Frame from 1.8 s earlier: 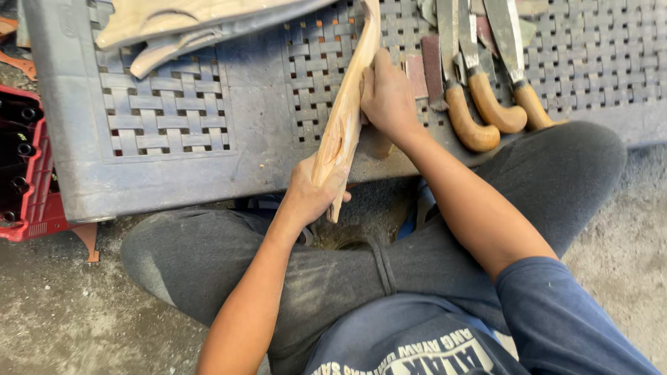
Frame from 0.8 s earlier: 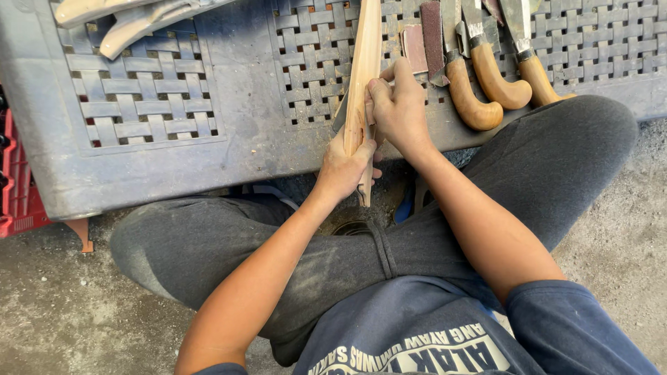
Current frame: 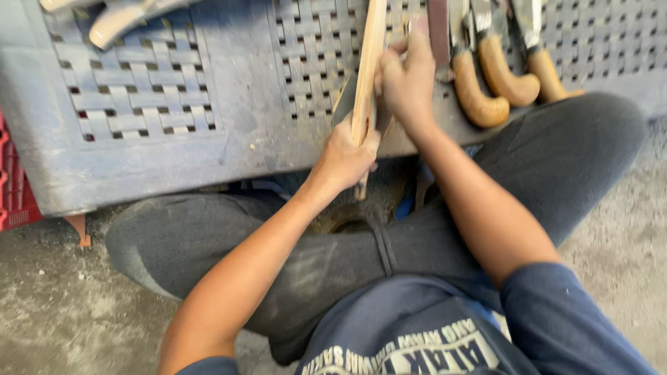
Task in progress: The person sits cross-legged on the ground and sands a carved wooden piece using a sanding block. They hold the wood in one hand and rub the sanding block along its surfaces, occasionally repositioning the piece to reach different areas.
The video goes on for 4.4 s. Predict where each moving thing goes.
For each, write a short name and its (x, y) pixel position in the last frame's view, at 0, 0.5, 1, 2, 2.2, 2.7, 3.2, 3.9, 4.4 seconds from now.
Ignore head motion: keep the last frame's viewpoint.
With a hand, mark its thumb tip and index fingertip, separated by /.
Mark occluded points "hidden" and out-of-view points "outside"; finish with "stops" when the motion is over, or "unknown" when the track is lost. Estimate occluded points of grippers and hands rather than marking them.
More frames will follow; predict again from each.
carved wooden sheath: (365, 83) (381, 64) (377, 53) (372, 66) (375, 62) (371, 68) (372, 65) (367, 66) (368, 69)
small sanding block: (377, 87) (377, 95) (375, 87) (379, 81) (386, 67) (379, 80) (375, 88) (371, 92) (378, 73)
left hand: (377, 130)/(373, 117) (377, 123)/(359, 122) (378, 117)/(363, 118) (376, 122)/(358, 126) (373, 128)/(357, 131) (372, 129)/(355, 131) (372, 127)/(356, 131) (373, 127)/(358, 130) (371, 129)/(353, 133)

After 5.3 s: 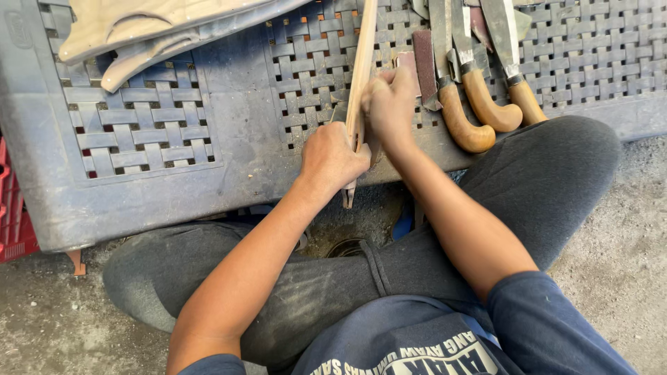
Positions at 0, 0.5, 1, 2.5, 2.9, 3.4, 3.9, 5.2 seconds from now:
carved wooden sheath: (359, 92) (363, 88) (362, 90) (362, 96) (362, 93) (371, 102) (360, 99) (347, 112)
small sanding block: (366, 103) (373, 95) (372, 97) (371, 95) (362, 120) (472, 21) hidden hidden
left hand: (366, 147)/(352, 153) (368, 149)/(355, 150) (369, 145)/(355, 149) (366, 150)/(349, 155) (361, 147)/(348, 148) (345, 146)/(334, 115) (354, 143)/(329, 85) (352, 151)/(324, 101)
right hand: (381, 84)/(382, 86) (374, 99)/(373, 103) (377, 93)/(378, 94) (371, 88)/(373, 93) (382, 82)/(383, 83) (462, 30)/(464, 32) (382, 83)/(395, 83) (367, 88)/(377, 85)

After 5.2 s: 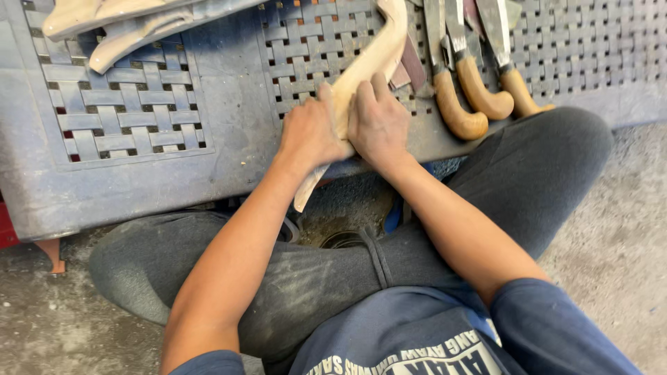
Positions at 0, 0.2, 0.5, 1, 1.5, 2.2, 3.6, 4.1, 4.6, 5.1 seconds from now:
left hand: (349, 143)/(321, 91) (349, 149)/(322, 98) (348, 151)/(325, 99) (344, 147)/(325, 93) (352, 147)/(326, 105) (347, 144)/(323, 96) (342, 152)/(325, 103) (342, 149)/(327, 94) stops
right hand: (365, 78)/(375, 75) (381, 66)/(390, 58) (384, 73)/(392, 63) (361, 90)/(367, 82) (377, 75)/(384, 67) (363, 80)/(371, 81) (376, 75)/(383, 79) (370, 72)/(379, 75) (375, 68)/(382, 70) (374, 74)/(382, 70)

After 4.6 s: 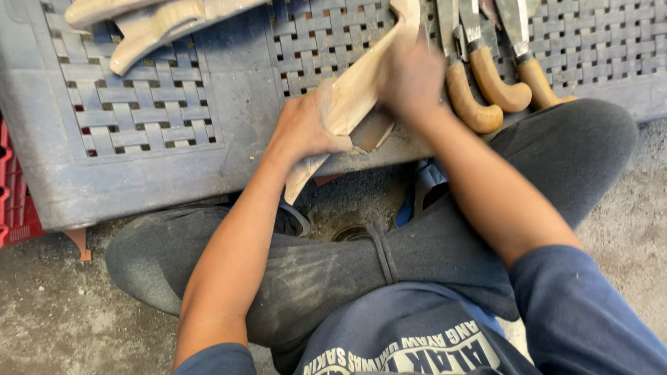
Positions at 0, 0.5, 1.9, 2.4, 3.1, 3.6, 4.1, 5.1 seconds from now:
carved wooden sheath: (347, 98) (345, 91) (309, 143) (305, 130) stops
left hand: (346, 144)/(330, 86) (344, 142)/(329, 86) (306, 186)/(287, 133) (328, 148)/(314, 111) (325, 152)/(314, 118) stops
right hand: (379, 55)/(387, 58) (379, 62)/(386, 58) (376, 58)/(379, 54) (361, 80)/(367, 77) (365, 57)/(374, 62) (366, 73)/(373, 72) (371, 70)/(380, 73) (370, 48)/(376, 50)

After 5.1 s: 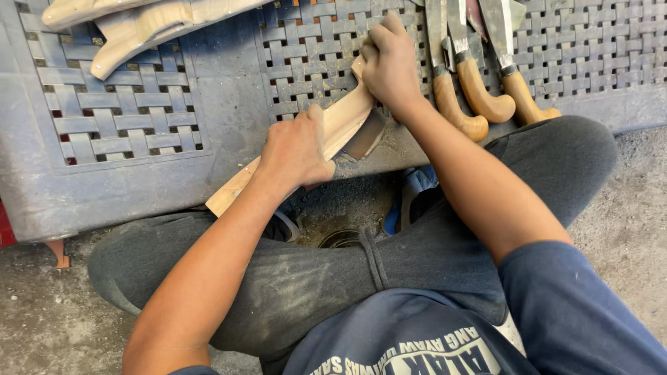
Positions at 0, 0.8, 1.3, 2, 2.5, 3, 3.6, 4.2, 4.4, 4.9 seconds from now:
right hand: (367, 63)/(372, 65) (367, 77)/(371, 77) (366, 77)/(371, 80) (355, 102)/(357, 98) (369, 71)/(374, 71) (365, 65)/(370, 63) (360, 87)/(364, 84) (351, 77)/(356, 74) stops

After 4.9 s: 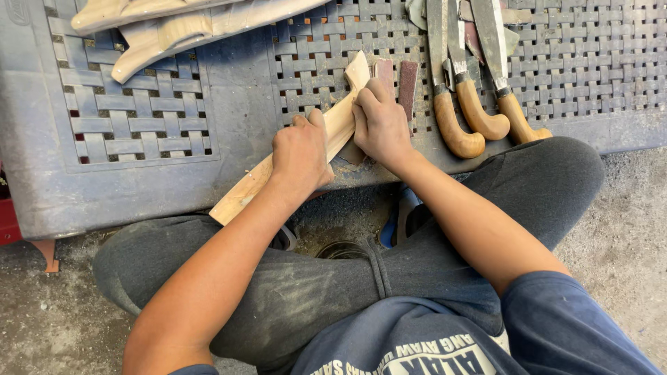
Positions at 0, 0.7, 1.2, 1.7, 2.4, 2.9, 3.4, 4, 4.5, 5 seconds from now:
right hand: (351, 91)/(357, 91) (352, 67)/(356, 67) (350, 86)/(353, 80) (354, 91)/(359, 90) (349, 108)/(354, 106) (353, 113)/(357, 112) (353, 101)/(357, 99) (358, 75)/(364, 76) (349, 107)/(354, 104) (351, 119)/(352, 118)

